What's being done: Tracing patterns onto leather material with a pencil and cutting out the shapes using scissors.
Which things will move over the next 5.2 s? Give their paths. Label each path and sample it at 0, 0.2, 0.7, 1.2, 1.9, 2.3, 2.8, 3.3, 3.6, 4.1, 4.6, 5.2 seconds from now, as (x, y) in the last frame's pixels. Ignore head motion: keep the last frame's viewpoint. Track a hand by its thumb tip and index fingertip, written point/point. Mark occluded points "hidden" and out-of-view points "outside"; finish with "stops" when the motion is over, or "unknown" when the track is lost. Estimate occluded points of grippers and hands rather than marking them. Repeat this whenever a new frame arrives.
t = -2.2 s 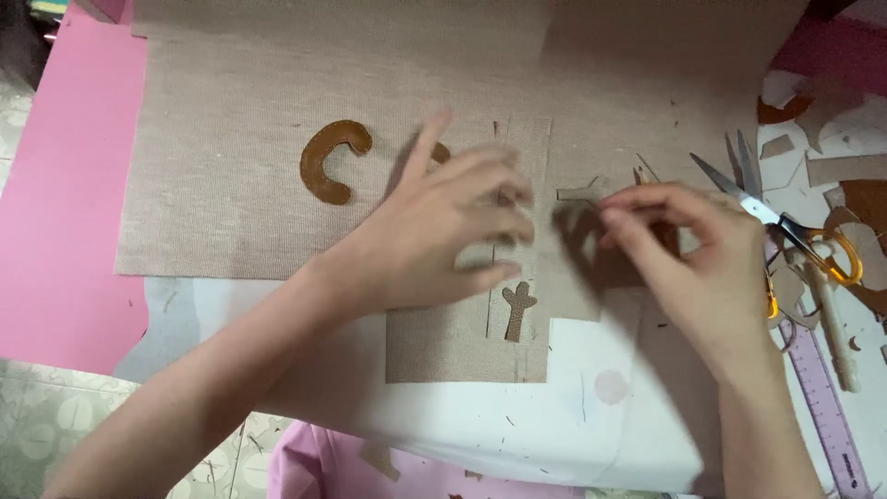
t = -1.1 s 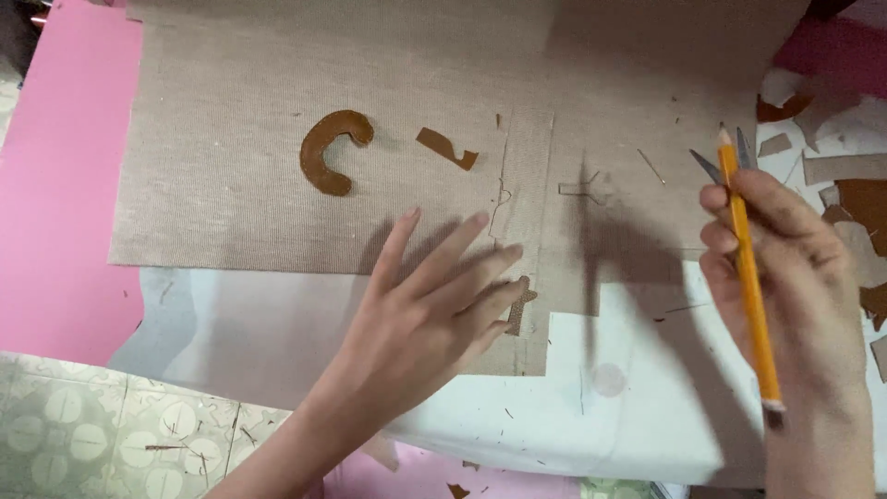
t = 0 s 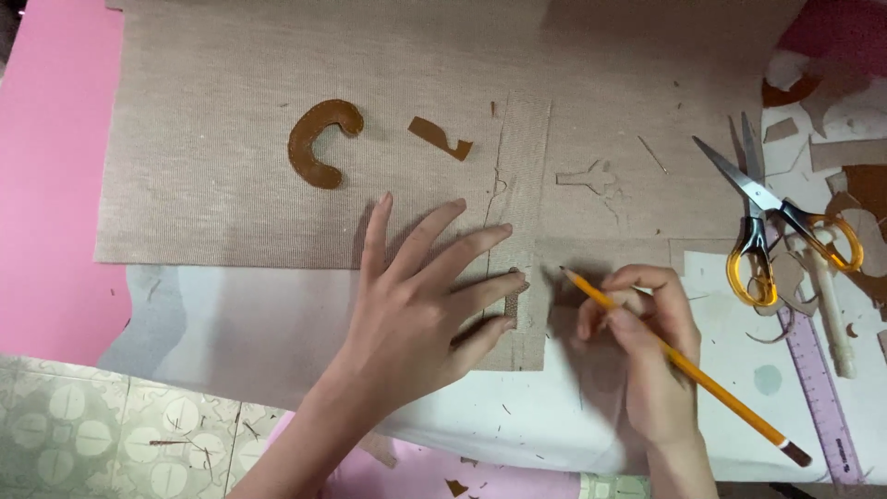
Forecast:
orange pencil: (687, 367) (663, 380) (624, 390) (604, 409) (585, 412) (566, 433) (706, 294) (667, 249) (651, 248) (662, 262) (677, 283) (669, 282)
left hand: (510, 314)/(515, 288) (509, 312)/(515, 291) (509, 312)/(514, 291) (505, 312)/(511, 291) (508, 310)/(502, 306) (507, 313)/(506, 311) (485, 318)/(504, 304) (491, 317)/(504, 317) (505, 334)/(500, 319) (498, 325)/(511, 301) (500, 316)/(517, 294) (501, 312)/(518, 295)
right hand: (611, 312)/(608, 294) (590, 318)/(557, 321) (558, 319)/(559, 338) (554, 345)/(548, 360) (545, 335)/(542, 348) (541, 360)/(554, 392) (585, 271)/(623, 305) (545, 236)/(579, 279) (531, 243)/(569, 283) (546, 240)/(579, 282) (559, 250)/(595, 290) (552, 246)/(585, 285)

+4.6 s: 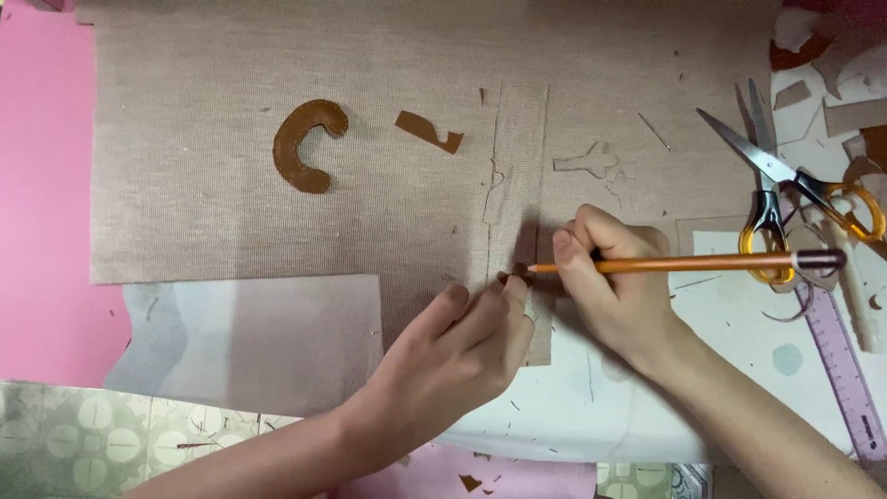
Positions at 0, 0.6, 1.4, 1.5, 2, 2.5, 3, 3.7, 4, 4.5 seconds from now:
orange pencil: (686, 263) (676, 262) (689, 254) (676, 256) (696, 255) (687, 238) (639, 198) (603, 193) (618, 212) (690, 168)
left hand: (502, 308)/(518, 284) (503, 304)/(519, 285) (502, 301)/(498, 322) (500, 301)/(497, 320) (500, 300)/(495, 325) (501, 300)/(498, 322) (491, 326)/(513, 290) (498, 324)/(504, 303) (498, 314)/(492, 332) (468, 307)/(482, 323)
right hand: (560, 235)/(600, 274) (552, 231)/(589, 270) (565, 235)/(605, 274) (554, 237)/(597, 276) (570, 235)/(613, 274) (570, 227)/(608, 269) (522, 216)/(562, 255) (506, 216)/(554, 242) (516, 224)/(565, 244) (578, 188)/(581, 222)

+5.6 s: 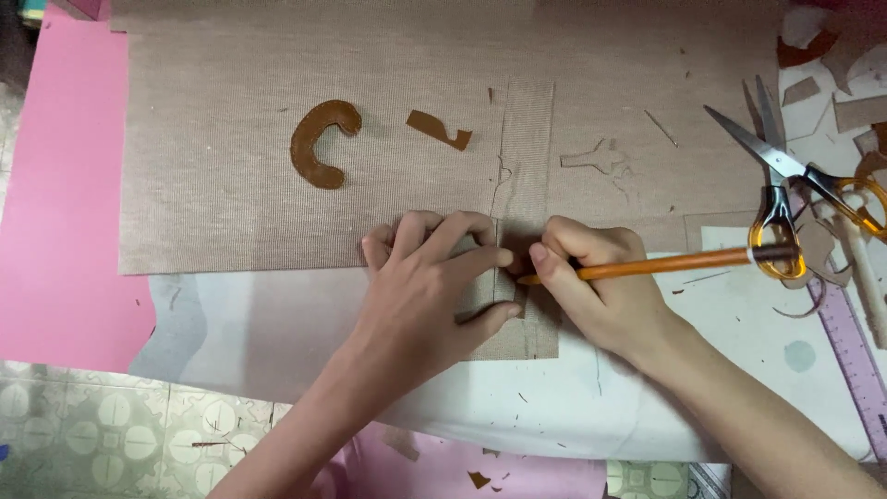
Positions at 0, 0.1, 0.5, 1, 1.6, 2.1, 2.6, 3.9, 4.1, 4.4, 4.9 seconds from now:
orange pencil: (657, 265) (657, 278) (710, 181) (603, 261) (625, 246) (720, 274) (673, 299) (672, 320) (688, 324) (674, 318) (691, 301)
brown three-toed leather cutout: (520, 279) (520, 279) (459, 322) (426, 360) (411, 285) stops
long beige leather strip: (525, 187) (525, 187) (505, 223) (517, 191) (521, 190) (522, 196) (508, 191) (504, 181) stops
left hand: (515, 311)/(504, 270) (515, 312)/(505, 268) (478, 336)/(444, 321) (435, 353)/(435, 352) (427, 234)/(450, 212) (532, 232)/(553, 186) (524, 243)/(544, 186) stops
right hand: (535, 247)/(576, 281) (533, 253)/(573, 288) (613, 174)/(642, 207) (504, 252)/(527, 209) (520, 231)/(506, 201) (592, 232)/(605, 251) (549, 250)/(583, 289) (552, 260)/(587, 292) (553, 288)/(590, 314) (554, 263)/(591, 294) (567, 249)/(605, 282)

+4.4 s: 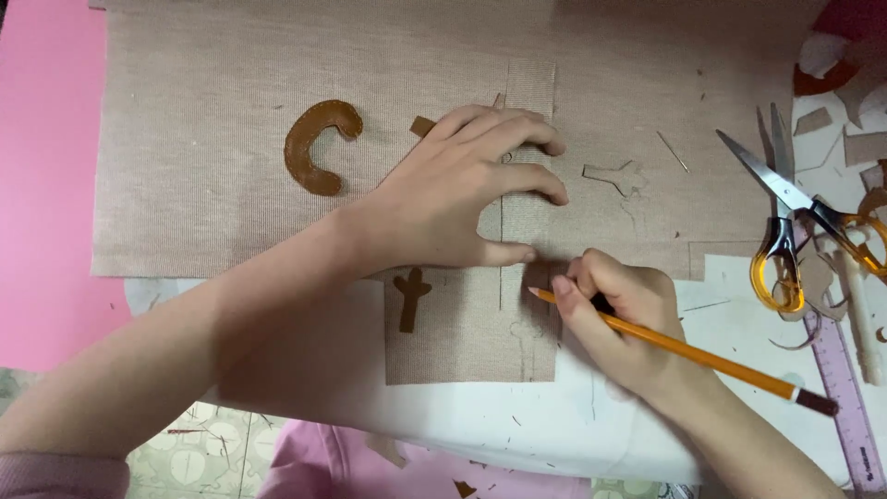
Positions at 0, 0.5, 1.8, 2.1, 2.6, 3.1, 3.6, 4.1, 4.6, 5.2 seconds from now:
orange pencil: (682, 349) (700, 334) (697, 310) (700, 307) (706, 323) (721, 278) (683, 308) (678, 315) (702, 295) (700, 298)
left hand: (536, 258)/(556, 206) (533, 264)/(559, 206) (536, 244)/(553, 235) (531, 240)/(543, 254) (533, 239)/(545, 252) (544, 214)/(555, 210) (537, 232)/(545, 232) stops
right hand: (561, 284)/(597, 317) (575, 270)/(612, 307) (572, 250)/(617, 287) (580, 246)/(623, 286) (586, 259)/(629, 293) (610, 218)/(638, 244) (567, 244)/(607, 284) (565, 249)/(607, 282) (586, 242)/(616, 277) (575, 247)/(621, 287)

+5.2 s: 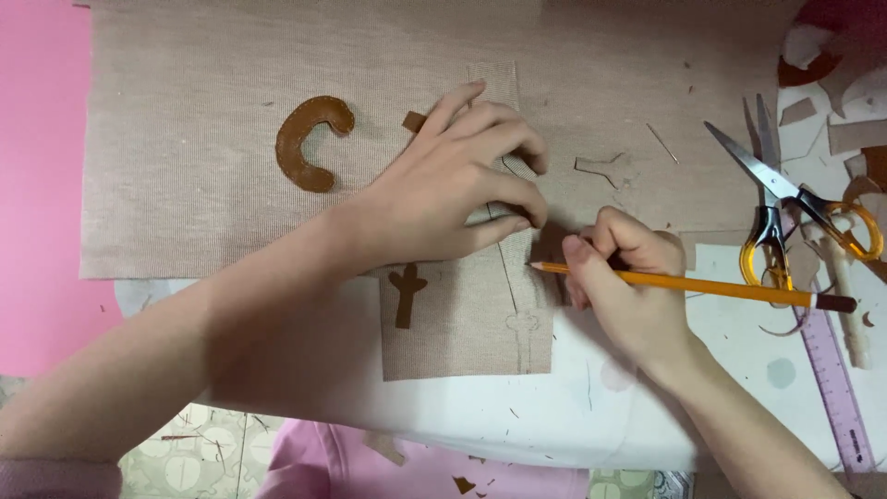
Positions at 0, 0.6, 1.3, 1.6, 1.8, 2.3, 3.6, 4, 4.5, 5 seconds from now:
orange pencil: (693, 286) (672, 289) (674, 297) (755, 241) (760, 238) (757, 240) (800, 268) (762, 191) (775, 226) (775, 226)
brown three-toed leather cutout: (406, 294) (406, 294) (406, 294) (406, 294) (406, 294) (406, 294) (406, 294) (406, 294) (405, 286) (536, 227)
beige-backed three-toed leather cutout: (606, 168) (606, 168) (606, 168) (606, 168) (606, 168) (606, 168) (606, 168) (606, 168) (604, 192) (593, 163)
left hand: (528, 229)/(537, 224) (530, 230)/(543, 232) (529, 231)/(538, 233) (526, 238)/(537, 235) (527, 237)/(538, 237) (528, 232)/(539, 238) (493, 84)/(517, 119) (499, 109)/(512, 144) (405, 315)/(403, 259) (545, 209)/(542, 208)
right hand: (569, 239)/(616, 278) (555, 242)/(592, 283) (559, 245)/(600, 283) (673, 191)/(703, 230) (683, 184)/(710, 209) (676, 187)/(703, 219) (722, 165)/(716, 167) (789, 209)/(729, 140) (623, 214)/(616, 177) (630, 144)/(605, 148)

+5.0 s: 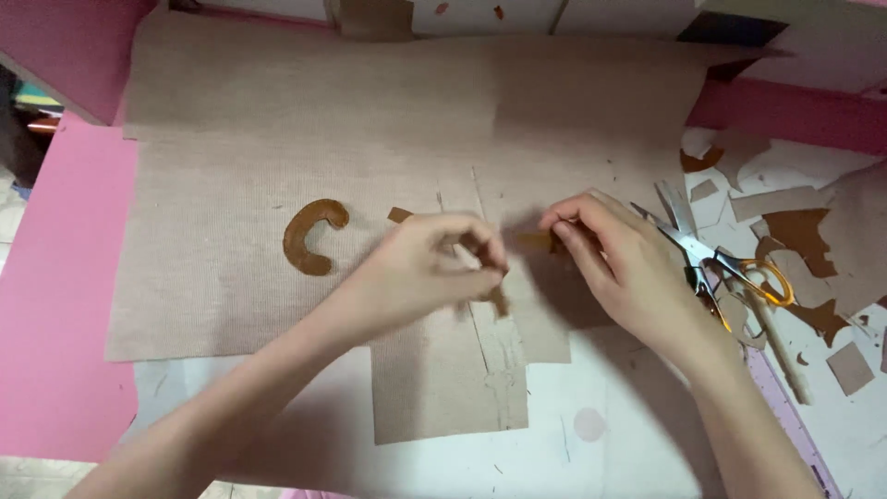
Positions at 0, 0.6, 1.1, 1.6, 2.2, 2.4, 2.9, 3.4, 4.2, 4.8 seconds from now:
brown three-toed leather cutout: (496, 295) (522, 302) (519, 294) (522, 306) (505, 281) (505, 278) (516, 264) (513, 266) stops
beige-backed three-toed leather cutout: (541, 241) (540, 254) (542, 268) (527, 285) (515, 267) (514, 268) (517, 262) (514, 263) stops
left hand: (502, 281)/(499, 279) (517, 294)/(518, 272) (512, 291)/(504, 267) (519, 293)/(489, 274) (502, 272)/(507, 261) (499, 267)/(501, 256) (508, 282)/(509, 257) (502, 277)/(502, 257) (497, 260)/(501, 250) (497, 259)/(501, 249)
right hand: (565, 227)/(547, 230) (550, 246)/(540, 252) (551, 263)/(549, 246) (524, 305)/(512, 279) (523, 285)/(529, 287) (516, 291)/(522, 277) (521, 283)/(527, 272) (518, 284)/(522, 273) (524, 291)/(521, 275) (524, 289)/(519, 286)

